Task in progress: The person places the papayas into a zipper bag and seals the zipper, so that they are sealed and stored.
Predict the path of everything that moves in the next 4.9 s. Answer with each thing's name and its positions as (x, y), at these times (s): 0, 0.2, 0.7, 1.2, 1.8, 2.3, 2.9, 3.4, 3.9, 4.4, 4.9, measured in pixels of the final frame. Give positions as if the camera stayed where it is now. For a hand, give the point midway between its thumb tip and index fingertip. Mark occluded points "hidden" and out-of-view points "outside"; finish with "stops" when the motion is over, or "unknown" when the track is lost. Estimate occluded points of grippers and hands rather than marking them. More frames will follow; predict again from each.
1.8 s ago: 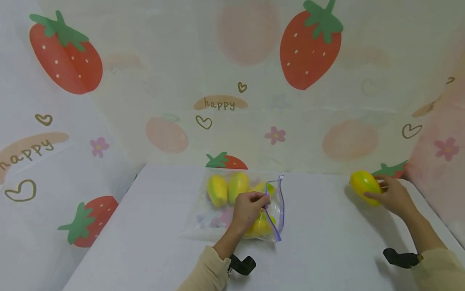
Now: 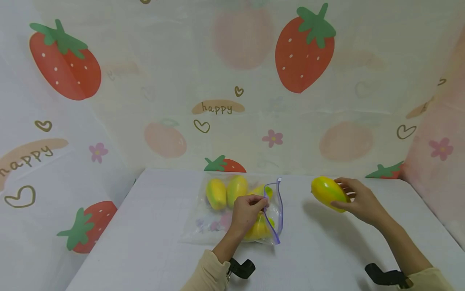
yellow papaya: (330, 194) (325, 194) (314, 200) (301, 212) (288, 224) (282, 224) (273, 224) (271, 225) (265, 227) (258, 227) (251, 227)
right hand: (322, 189) (318, 190) (307, 196) (295, 208) (283, 219) (274, 219) (272, 217) (273, 219) (271, 220) (270, 221) (265, 221)

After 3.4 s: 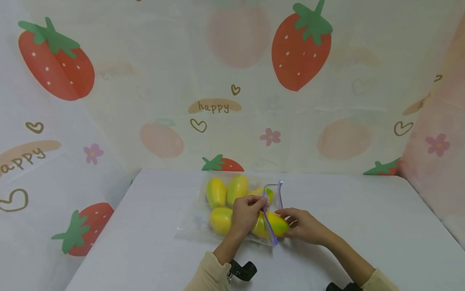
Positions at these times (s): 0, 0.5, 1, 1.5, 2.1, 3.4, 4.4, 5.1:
yellow papaya: (270, 225) (263, 226) (257, 227) (249, 226) stops
right hand: (272, 218) (269, 219) (268, 221) (263, 220) (264, 218) (271, 204) (277, 187) (274, 181)

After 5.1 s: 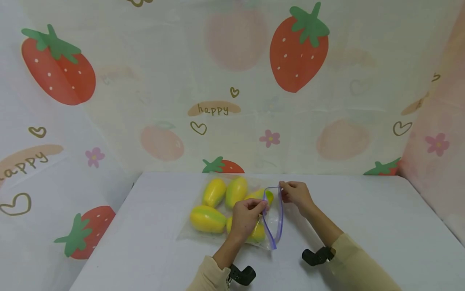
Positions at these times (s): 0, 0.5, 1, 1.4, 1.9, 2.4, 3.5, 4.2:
left hand: (262, 198) (267, 209) (269, 208) (266, 193) (267, 174) (267, 163) (269, 169) (271, 169)
right hand: (274, 182) (275, 178) (274, 177) (274, 177) (273, 174) (272, 172) (269, 172) (271, 176)

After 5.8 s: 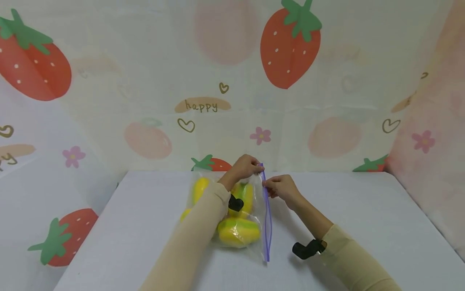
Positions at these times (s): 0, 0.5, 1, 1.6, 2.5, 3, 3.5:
left hand: (258, 168) (253, 163) (249, 158) (250, 157) (252, 160) (257, 166) (257, 165)
right hand: (259, 182) (257, 190) (259, 224) (264, 235) (265, 237) (266, 245) (267, 246)

